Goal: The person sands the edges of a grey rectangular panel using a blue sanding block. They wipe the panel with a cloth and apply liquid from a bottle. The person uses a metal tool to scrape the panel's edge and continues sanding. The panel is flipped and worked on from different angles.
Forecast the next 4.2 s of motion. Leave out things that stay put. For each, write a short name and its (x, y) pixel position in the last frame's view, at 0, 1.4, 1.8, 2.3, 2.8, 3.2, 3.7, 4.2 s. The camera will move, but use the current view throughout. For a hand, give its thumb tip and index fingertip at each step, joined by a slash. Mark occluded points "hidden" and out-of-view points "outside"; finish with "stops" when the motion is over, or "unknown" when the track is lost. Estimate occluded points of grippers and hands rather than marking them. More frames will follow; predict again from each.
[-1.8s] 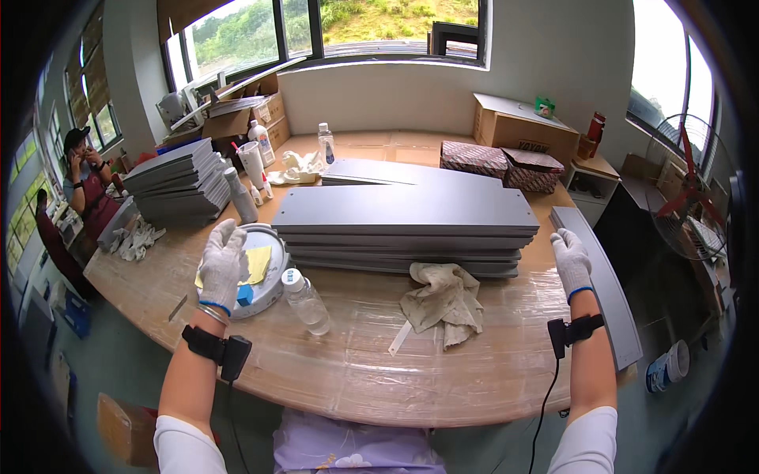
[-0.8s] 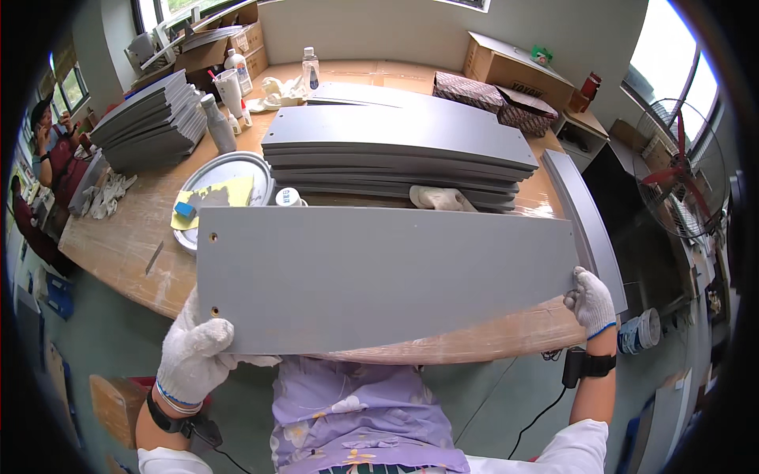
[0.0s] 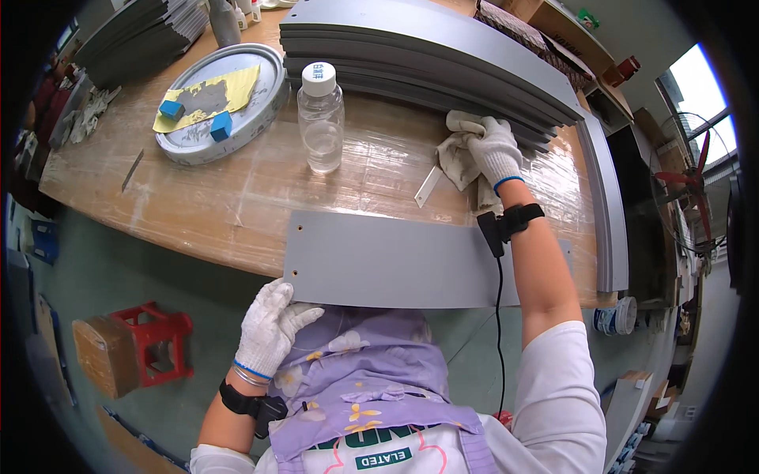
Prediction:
grey rectangular panel: (433, 261) (440, 264) (424, 261) (455, 264) (461, 264) (496, 250) (468, 264) (480, 251)
stained off-white cloth: (465, 156) (308, 301) (438, 353) (521, 278) (525, 265) (531, 299) (580, 291) (509, 300)
left hand: (282, 289)/(291, 280) (247, 270)/(308, 273) (251, 285)/(265, 271) (400, 241)/(412, 232) (400, 246)/(418, 238) (405, 293)/(421, 259) (384, 301)/(378, 243) (355, 286)/(346, 233)
right hand: (466, 135)/(481, 122) (367, 234)/(380, 196) (469, 290)/(459, 254) (507, 270)/(523, 236) (507, 275)/(523, 241) (467, 267)/(480, 229) (585, 258)/(599, 244) (429, 283)/(442, 239)

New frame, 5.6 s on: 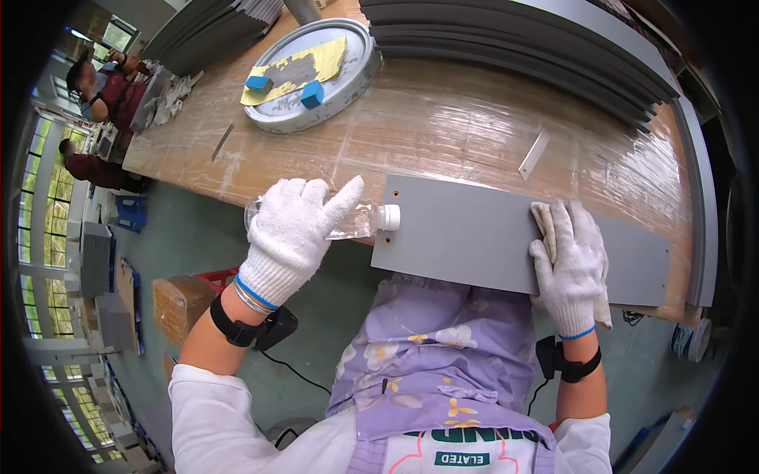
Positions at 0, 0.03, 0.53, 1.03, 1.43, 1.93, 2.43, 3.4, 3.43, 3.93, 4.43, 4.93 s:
grey rectangular panel: (522, 241) (522, 241) (522, 241) (522, 241) (522, 241) (522, 241) (522, 241) (522, 241) (522, 241) (518, 236) (483, 217) (472, 230)
stained off-white cloth: (548, 237) (549, 238) (548, 238) (548, 238) (549, 237) (549, 237) (550, 235) (549, 245) (548, 245) (500, 289) (476, 244) (450, 221)
clear plastic bottle with white cap: (338, 220) (339, 222) (344, 226) (335, 202) (334, 216) (323, 275) (338, 205) (393, 61) stops
left hand: (325, 224)/(352, 180) (327, 223)/(357, 181) (330, 228)/(363, 188) (318, 208)/(339, 161) (319, 225)/(338, 179) (315, 280)/(329, 239) (325, 220)/(334, 168) (414, 137)/(371, 83) (424, 165)/(390, 109) (490, 307)/(506, 269) (500, 304)/(512, 276) (501, 303)/(514, 273)

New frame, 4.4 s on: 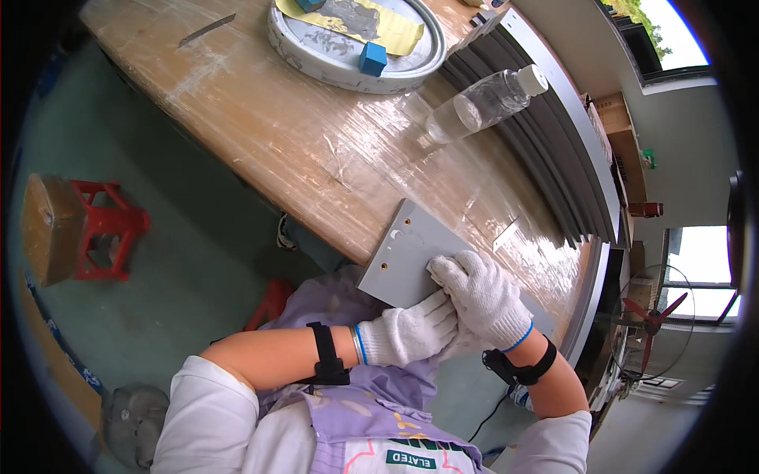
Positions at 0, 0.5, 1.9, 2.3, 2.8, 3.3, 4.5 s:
grey rectangular panel: (445, 261) (424, 266) (402, 281) (413, 269) (436, 260) (482, 298) (457, 287)
stained off-white cloth: (451, 290) (437, 263) (381, 258) (419, 261) (457, 252) (424, 321) (507, 346)
left hand: (443, 340)/(460, 321) (439, 339)/(458, 318) (458, 334)/(465, 322) (458, 334)/(466, 316) (452, 329)/(470, 310) (412, 245)/(424, 199) (399, 241)/(412, 193)
right hand: (442, 291)/(431, 263) (437, 239)/(428, 210) (394, 253)/(375, 237) (387, 233)/(377, 217) (451, 184)/(448, 162) (444, 253)/(452, 231) (497, 300)/(505, 289)

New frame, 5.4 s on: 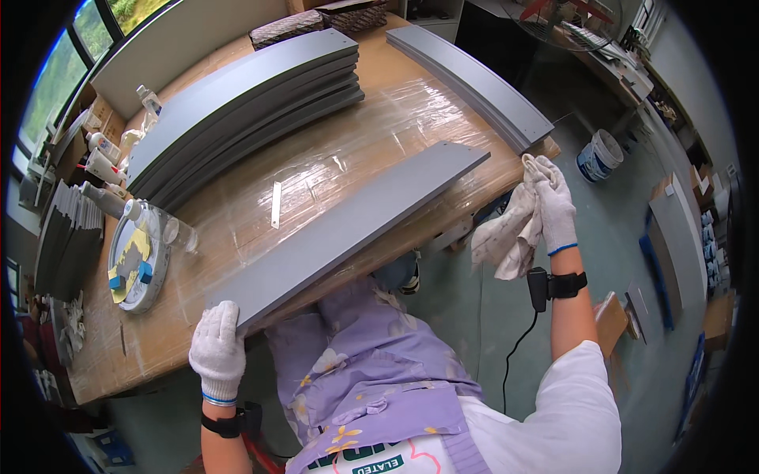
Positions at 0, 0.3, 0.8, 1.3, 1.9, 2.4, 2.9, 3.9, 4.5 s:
grey rectangular panel: (350, 231) (323, 212) (312, 222) (309, 223) (328, 274) (303, 286) (293, 289) (341, 256) (322, 270)
stained off-white cloth: (510, 228) (337, 183) (423, 163) (462, 156) (423, 199) (352, 293) (297, 301) (481, 172) (368, 123)
left hand: (240, 330)/(233, 306) (238, 283)/(224, 268) (210, 301)/(195, 297) (209, 306)/(211, 299) (229, 337)/(245, 323) (226, 364)/(264, 339) (219, 369)/(254, 331) (245, 355)/(257, 343) (249, 352)/(256, 343)
right hand: (534, 173)/(535, 158) (336, 174)/(329, 135) (408, 97)/(403, 82) (460, 106)/(451, 108) (397, 195)/(398, 159) (280, 274)/(265, 241) (248, 360)/(214, 342) (474, 138)/(471, 119) (282, 174)/(295, 155)

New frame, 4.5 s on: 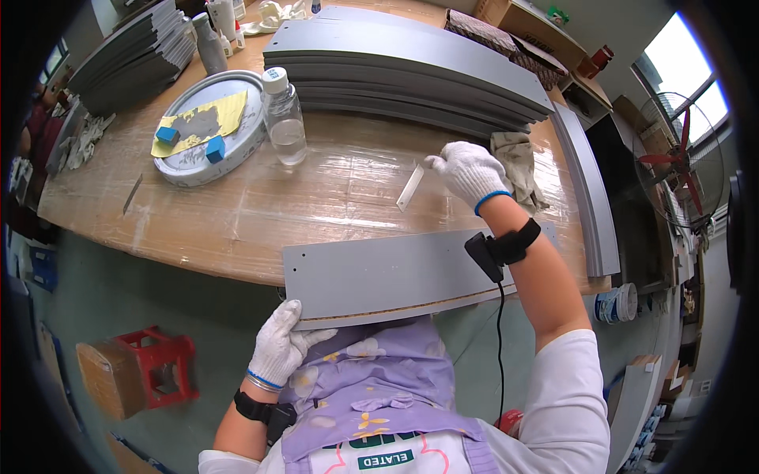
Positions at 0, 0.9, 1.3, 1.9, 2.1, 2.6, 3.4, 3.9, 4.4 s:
grey rectangular panel: (421, 275) (418, 271) (418, 272) (415, 272) (415, 271) (409, 273) (402, 276) (405, 273) (427, 273)
thin metal scraper blade: (410, 186) (407, 268) (412, 265) (407, 267) (366, 280) (479, 239) (359, 282) (277, 306) (368, 261)
left hand: (291, 303)/(305, 299) (296, 301)/(314, 295) (296, 302)/(313, 294) (296, 302)/(312, 295) (296, 300)/(312, 294) (267, 303)/(305, 301) (264, 318)/(316, 311) stops
right hand: (435, 164)/(452, 154) (424, 296)/(417, 270) (415, 303)/(412, 274) (420, 295)/(417, 267) (399, 299)/(388, 272) (467, 258)/(475, 237) (312, 320)/(294, 302) (325, 321)/(302, 301) (392, 283)/(387, 266)

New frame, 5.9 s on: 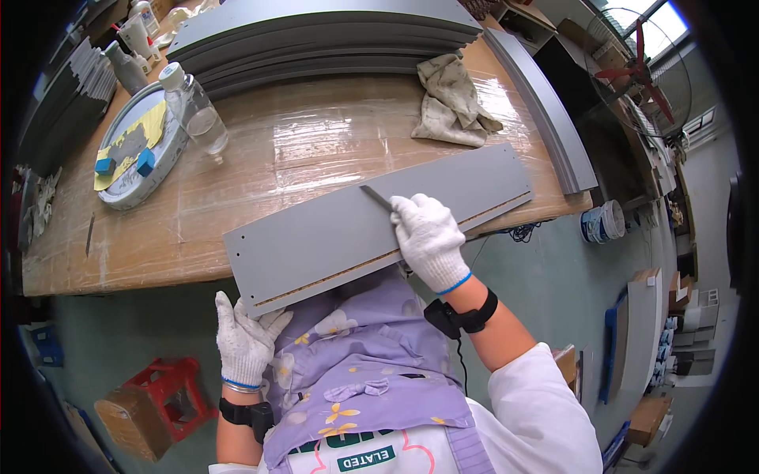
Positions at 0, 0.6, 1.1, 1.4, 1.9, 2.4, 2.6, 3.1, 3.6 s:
grey rectangular panel: (385, 223) (394, 216) (370, 232) (352, 243) (359, 234) stops
thin metal scraper blade: (377, 198) (451, 191) (508, 187) (472, 203) (381, 217) (439, 192) (532, 182) (545, 211) (536, 210)
left hand: (215, 295)/(257, 283) (237, 272)/(248, 266) (203, 289)/(214, 279) (182, 294)/(192, 285) (181, 283)/(190, 275) (181, 284)/(190, 277) (180, 286)/(185, 278) (178, 282)/(188, 276) (181, 280)/(192, 274)
right hand: (401, 219)/(399, 209) (380, 278)/(369, 266) (514, 215)/(516, 207) (484, 230)/(487, 225) (415, 235)/(416, 232) (468, 206)/(470, 206) (526, 202)/(530, 198) (544, 226)/(547, 223) (535, 228)/(538, 222)

